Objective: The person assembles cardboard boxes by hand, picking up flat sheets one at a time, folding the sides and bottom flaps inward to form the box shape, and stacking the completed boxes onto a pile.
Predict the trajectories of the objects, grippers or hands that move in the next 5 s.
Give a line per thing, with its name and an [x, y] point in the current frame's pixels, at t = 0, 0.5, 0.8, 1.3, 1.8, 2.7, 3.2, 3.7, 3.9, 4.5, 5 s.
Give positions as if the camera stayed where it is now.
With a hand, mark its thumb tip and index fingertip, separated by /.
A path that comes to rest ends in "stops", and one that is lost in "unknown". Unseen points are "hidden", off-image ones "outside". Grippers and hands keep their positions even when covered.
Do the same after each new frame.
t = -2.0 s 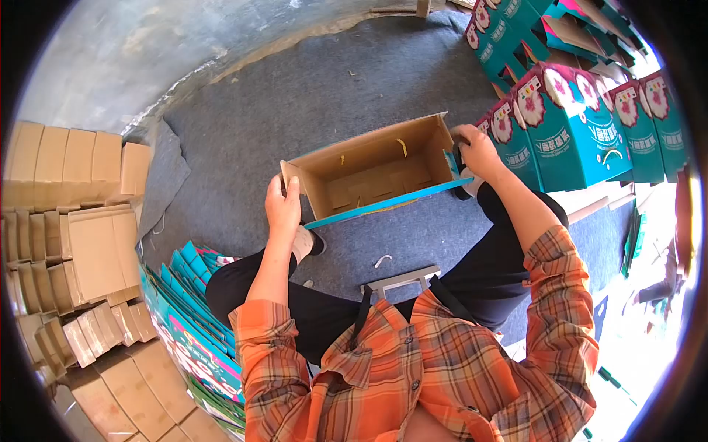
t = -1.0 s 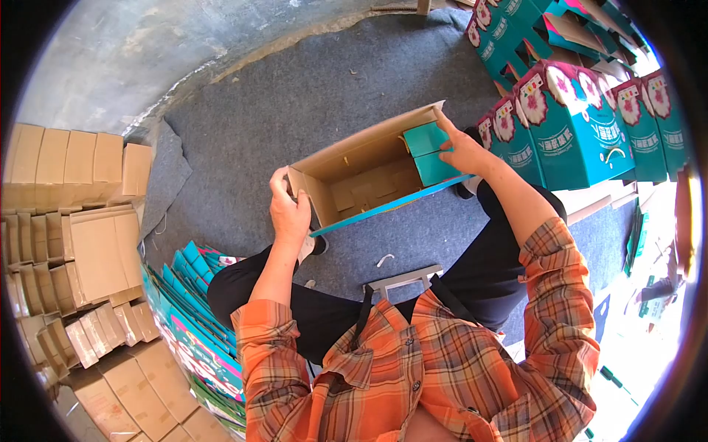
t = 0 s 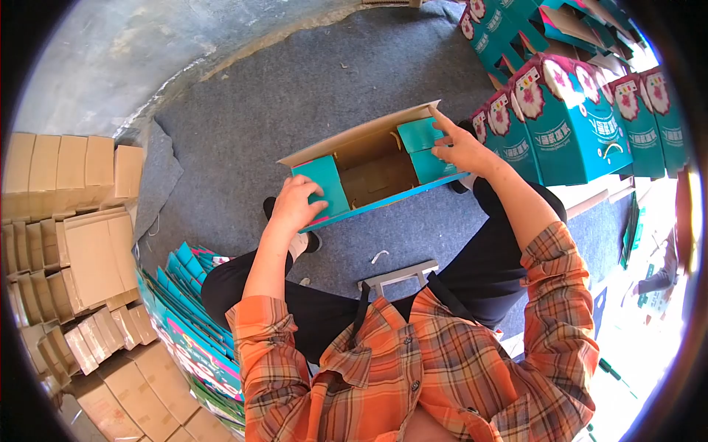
teal printed cardboard box: [374, 169] [372, 171] [369, 171] [370, 168] [370, 168] [370, 157] [365, 74] [599, 64] [613, 101] [600, 108] [598, 100]
left hand: [321, 206]/[319, 183] [325, 190]/[322, 185] [325, 185]/[321, 175] [347, 214]/[340, 174] [348, 216]/[344, 172] [347, 206]/[344, 169] [189, 164]/[180, 147] [222, 151]/[220, 135] [236, 149]/[237, 135] [251, 151]/[253, 139] [220, 168]/[218, 153]
right hand: [435, 149]/[433, 104] [426, 147]/[428, 116] [432, 173]/[421, 147] [426, 171]/[412, 151] [424, 181]/[403, 153] [414, 176]/[396, 152] [434, 118]/[439, 79] unknown

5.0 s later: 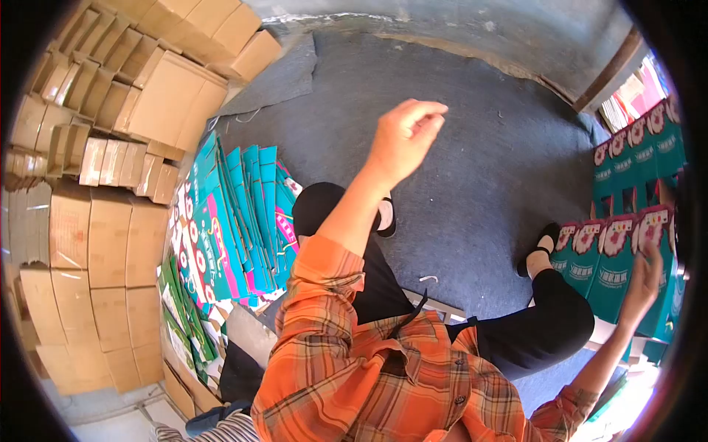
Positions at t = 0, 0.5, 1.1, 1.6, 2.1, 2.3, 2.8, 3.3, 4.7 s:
teal printed cardboard box: hidden [204, 235] [201, 223] [199, 117] [487, 100] [539, 117] [516, 175] [509, 195] [513, 203]
left hand: [437, 119]/[443, 108] [226, 266]/[207, 273] [214, 268]/[214, 263] [219, 189]/[212, 174] [354, 187]/[346, 147] [405, 195]/[413, 173] [424, 146]/[425, 129] [438, 173]/[442, 161] [426, 186]/[436, 154]
right hand: [641, 255]/[648, 239] [558, 238]/[556, 223] [554, 241]/[554, 226] [559, 236]/[561, 219] [620, 206]/[608, 189] [614, 213]/[615, 201] [584, 212]/[592, 210] [580, 216]/[605, 203] [581, 210]/[588, 181]

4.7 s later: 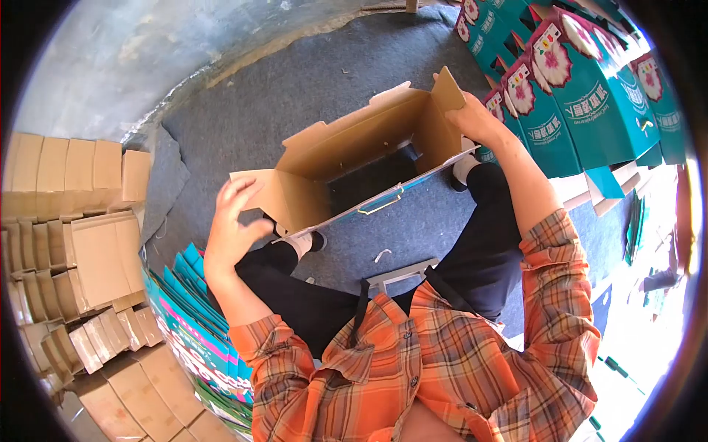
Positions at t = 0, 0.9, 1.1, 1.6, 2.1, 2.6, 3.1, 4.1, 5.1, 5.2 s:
teal printed cardboard box: [360, 160] [359, 154] [360, 152] [360, 157] [357, 159] [357, 160] [355, 153] [363, 166] [383, 194] [377, 170]
left hand: [269, 215]/[257, 184] [287, 185]/[279, 154] [287, 182]/[268, 138] [329, 192]/[318, 176] [323, 195]/[315, 170] [310, 187]/[303, 149] [313, 188]/[303, 138] [323, 183]/[298, 149] [307, 199]/[302, 192] [307, 200]/[298, 186]
right hand: [449, 102]/[436, 69] [441, 127]/[449, 114] [444, 131]/[445, 108] [441, 135]/[441, 115] [421, 134]/[408, 105] [445, 113]/[440, 100] [423, 128]/[406, 97] [407, 142]/[403, 104] [442, 127]/[442, 130] [451, 121]/[447, 121]

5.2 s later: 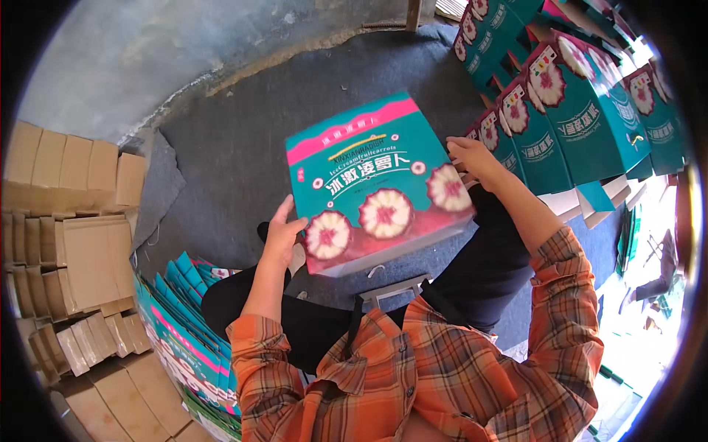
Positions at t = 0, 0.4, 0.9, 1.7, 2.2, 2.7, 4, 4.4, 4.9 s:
left hand: [307, 213]/[297, 199] [283, 203]/[299, 213] [294, 196]/[285, 187] [289, 184]/[278, 185] [306, 198]/[287, 184] [324, 226]/[318, 195] [349, 238]/[343, 198] [348, 237]/[343, 197] [349, 236]/[354, 202]
right hand: [449, 139]/[444, 139] [451, 183]/[446, 180] [445, 155]/[440, 150] [423, 175]/[421, 132] [428, 177]/[423, 137] [429, 177]/[422, 139] [429, 187]/[414, 170] [430, 189]/[413, 171] [425, 190]/[406, 164]

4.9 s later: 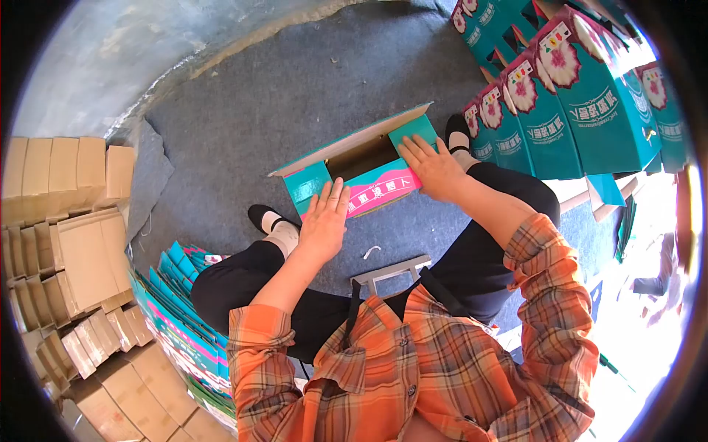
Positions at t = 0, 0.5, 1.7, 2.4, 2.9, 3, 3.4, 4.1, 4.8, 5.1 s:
teal printed cardboard box: [360, 168] [361, 162] hidden [641, 86] [646, 92] stops
teal printed cardboard box: hidden hidden hidden hidden [143, 383] [143, 383] [143, 383] [160, 366] [156, 376] [110, 396]
left hand: [341, 222]/[345, 185] [346, 224]/[346, 182] [209, 153]/[210, 138] [246, 152]/[248, 141] [233, 160]/[236, 146] [188, 199]/[189, 182] [188, 338]/[177, 347] [207, 354]/[210, 351] [215, 363]/[213, 357] [169, 363]/[167, 353]
right hand: [422, 171]/[402, 143] [399, 174]/[382, 156] unknown

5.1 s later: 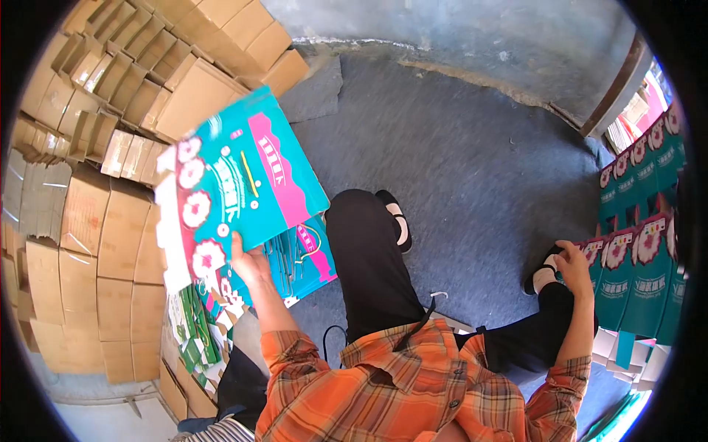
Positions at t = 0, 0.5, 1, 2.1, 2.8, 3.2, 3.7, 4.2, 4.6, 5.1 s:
teal printed cardboard box: [234, 182] [424, 24] [547, 177] [521, 259] [541, 233] [535, 225] [537, 221] [540, 216] stops
left hand: [233, 230]/[237, 222] [333, 122]/[322, 108] [453, 185]/[455, 169] [498, 266]/[516, 205] [475, 160]/[471, 172] [446, 154]/[447, 155] [467, 179]/[475, 174] [461, 216]/[450, 167] [455, 202]/[460, 171] [462, 188]/[479, 167]
right hand: [558, 256]/[558, 241] [577, 241]/[580, 226] [624, 219]/[626, 215] [589, 238]/[612, 221] [590, 251]/[598, 215] [575, 247]/[578, 215] [582, 239]/[581, 219] [583, 238]/[581, 221] [581, 239]/[578, 223] [566, 238]/[573, 210]

